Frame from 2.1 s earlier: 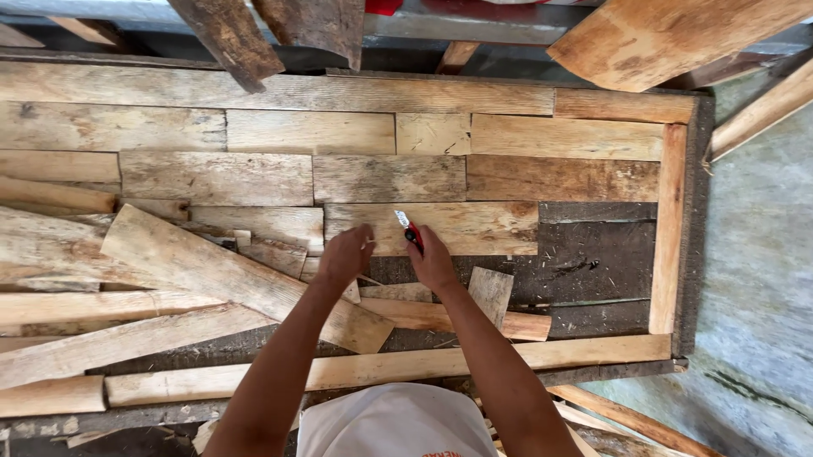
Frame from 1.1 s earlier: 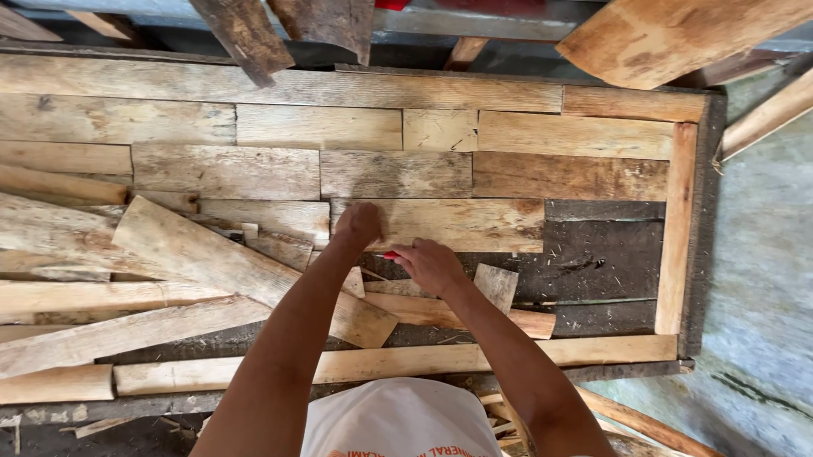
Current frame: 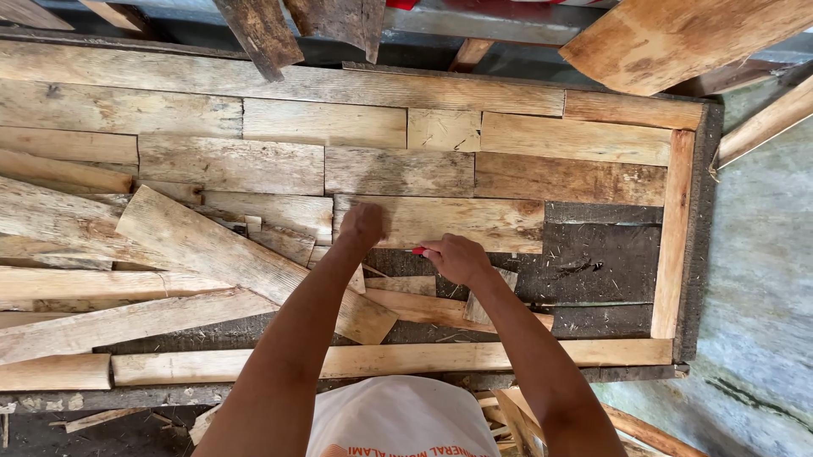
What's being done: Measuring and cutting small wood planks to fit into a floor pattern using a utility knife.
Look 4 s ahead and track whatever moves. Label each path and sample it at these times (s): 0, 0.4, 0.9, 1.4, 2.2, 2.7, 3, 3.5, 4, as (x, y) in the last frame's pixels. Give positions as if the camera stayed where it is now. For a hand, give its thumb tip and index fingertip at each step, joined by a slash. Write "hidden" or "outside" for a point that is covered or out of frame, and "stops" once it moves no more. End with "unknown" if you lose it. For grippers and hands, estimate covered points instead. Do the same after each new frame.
red utility knife: (420, 251) (432, 250) (420, 251) (423, 251) (443, 252) (442, 262) (513, 266) (517, 275) (470, 286)
left hand: (387, 238)/(373, 227) (387, 237)/(374, 226) (387, 238)/(373, 225) (387, 236)/(374, 225) (385, 236)/(383, 216) (416, 243)/(400, 201) (416, 239)/(399, 198) (429, 230)/(391, 197) (429, 234)/(397, 197)
right hand: (429, 252)/(423, 245) (438, 251)/(434, 247) (426, 254)/(422, 246) (428, 252)/(426, 247) (451, 253)/(445, 248) (452, 267)/(448, 255) (519, 274)/(513, 264) (524, 285)/(517, 266) (478, 295)/(472, 279)

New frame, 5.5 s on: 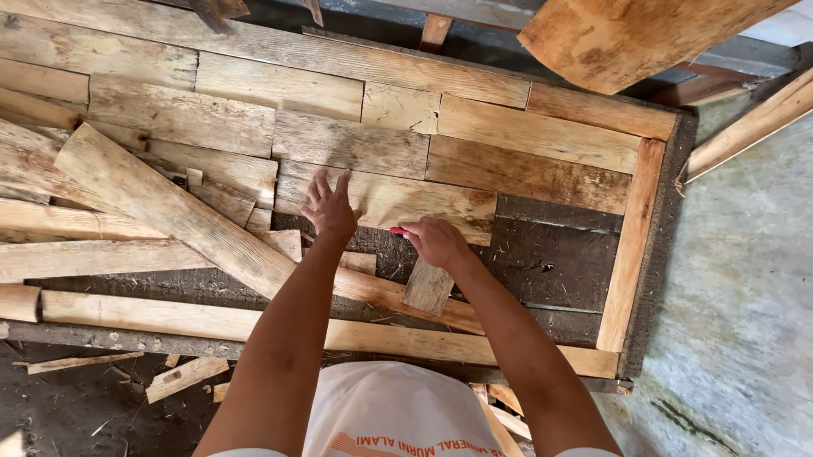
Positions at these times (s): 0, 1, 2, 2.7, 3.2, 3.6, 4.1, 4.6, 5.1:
red utility knife: (398, 230) (397, 229) (413, 232) (423, 234) (434, 234) (448, 236) (459, 238) (474, 242) (493, 244)
right hand: (409, 236)/(401, 224) (406, 235)/(398, 223) (423, 236)/(417, 227) (432, 238)/(425, 229) (444, 239)/(438, 229) (460, 241)/(454, 229) (469, 243)/(463, 232) (485, 247)/(479, 237) (502, 250)/(495, 240)

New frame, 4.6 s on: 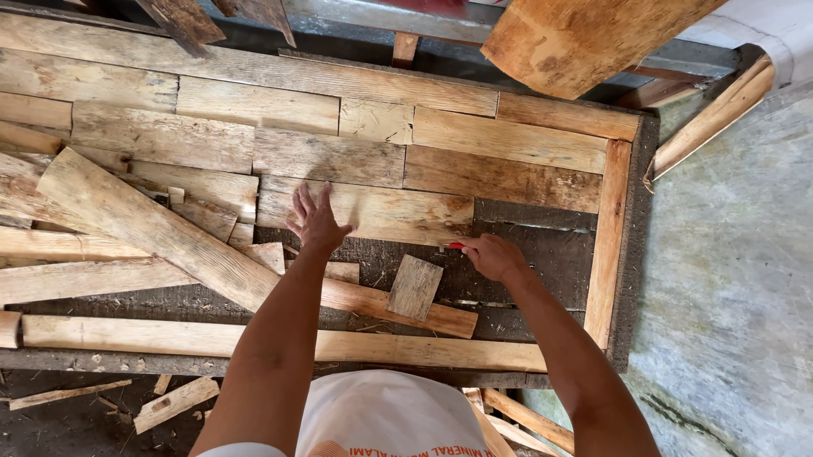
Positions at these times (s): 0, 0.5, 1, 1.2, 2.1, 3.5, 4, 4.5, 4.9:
red utility knife: (456, 246) (474, 247) (496, 250) (512, 254) (428, 248) (377, 240) (366, 238) (375, 239) (383, 239)
right hand: (467, 250)/(461, 242) (483, 252)/(477, 243) (506, 252)/(499, 247) (522, 257)/(514, 253) (437, 255)/(433, 240) (386, 247)/(382, 235) (375, 244)/(372, 233) (386, 242)/(380, 231) (395, 243)/(391, 234)

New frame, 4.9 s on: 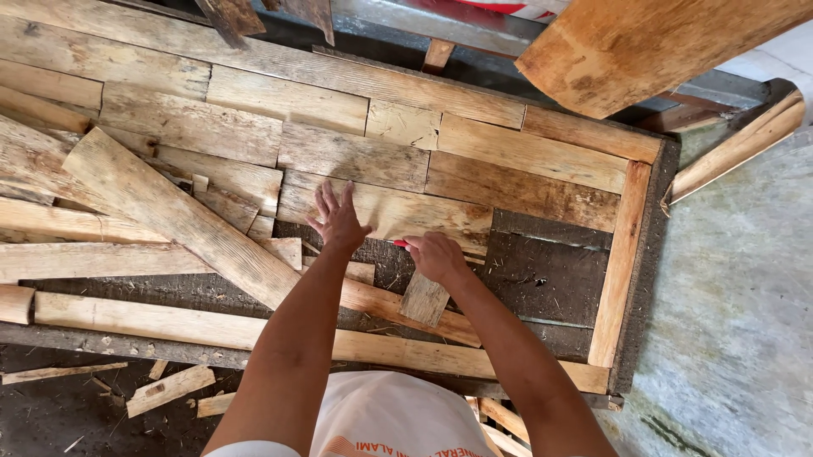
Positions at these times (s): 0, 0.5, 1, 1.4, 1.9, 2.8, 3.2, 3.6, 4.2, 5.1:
red utility knife: (400, 242) (410, 251) (407, 258) (450, 271) (459, 297) (527, 311) (497, 313) (497, 306) (493, 282) (486, 263)
thin wood sliver: (460, 258) (440, 267) (447, 276) (467, 283) (484, 302) (484, 302) hidden hidden hidden hidden
left hand: (372, 231)/(348, 180) (372, 231)/(347, 181) (373, 229)/(348, 180) (374, 233)/(349, 183) (389, 269)/(392, 245) (454, 296)/(453, 282) (437, 302)/(436, 289) (427, 281)/(428, 267) (449, 241)/(435, 234) (455, 245)/(437, 234)
right hand: (412, 248)/(409, 239) (406, 265)/(418, 253) (419, 268)/(424, 263) (455, 285)/(460, 280) (466, 313)/(471, 304) (529, 319)/(533, 310) (499, 322)/(503, 314) (496, 313)/(500, 308) (495, 288)/(499, 280) (487, 269)/(488, 258)

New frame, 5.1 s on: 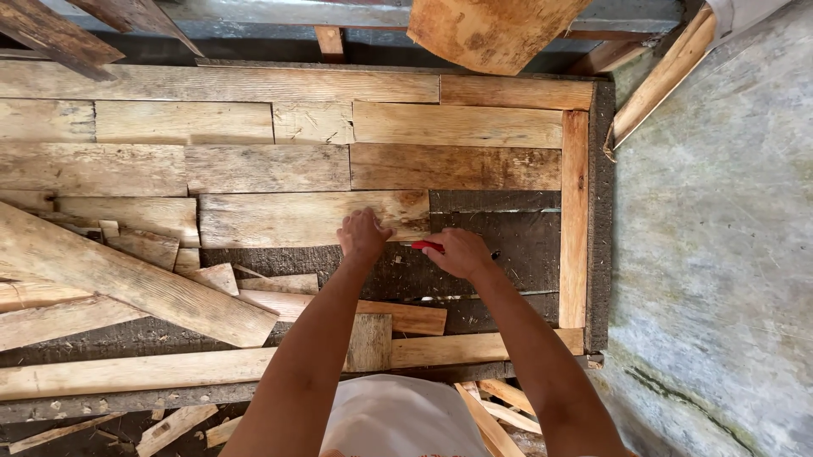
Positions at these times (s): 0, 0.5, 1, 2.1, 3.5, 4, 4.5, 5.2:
red utility knife: (426, 245) (426, 243) (433, 239) (447, 240) (441, 251) (426, 252) (435, 298) (431, 298)
left hand: (394, 233)/(374, 225) (393, 233)/(374, 225) (392, 235)/(373, 225) (391, 235)/(374, 223) (399, 266)/(395, 259) (400, 299)/(403, 292) (396, 303)/(399, 302) (390, 307)/(395, 300)
right hand: (426, 251)/(428, 240) (426, 245)/(426, 240) (434, 244)/(435, 241) (448, 244)/(451, 240) (439, 257)/(443, 249) (429, 264)/(434, 253) (438, 312)/(442, 300) (438, 311)/(439, 301)

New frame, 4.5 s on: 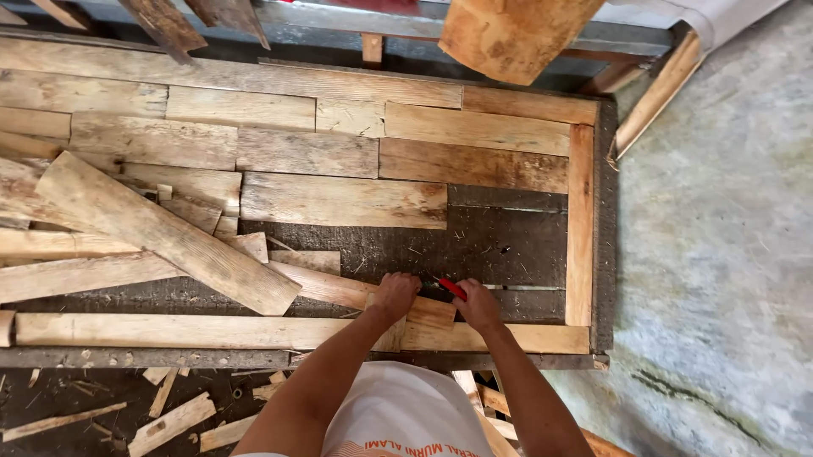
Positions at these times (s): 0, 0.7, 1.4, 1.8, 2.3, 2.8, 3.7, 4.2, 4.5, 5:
red utility knife: (451, 287) (448, 286) (463, 239) (411, 184) (394, 167) (420, 169) (501, 195) (500, 191) (500, 201) (440, 224)
left hand: (415, 289)/(417, 289) (409, 293)/(413, 287) (400, 242)/(398, 227) (381, 196)/(372, 171) (375, 188)/(371, 164) (379, 193)/(377, 167) (382, 193)/(382, 166) (382, 193)/(380, 166) (383, 196)/(377, 169) (340, 223)/(334, 221)
right hand: (454, 299)/(458, 290) (454, 298)/(455, 289) (458, 252)/(467, 237) (418, 200)/(417, 175) (402, 189)/(399, 162) (423, 185)/(426, 159) (496, 208)/(510, 189) (494, 209)/(508, 188) (494, 210)/(510, 191) (431, 229)/(441, 236)

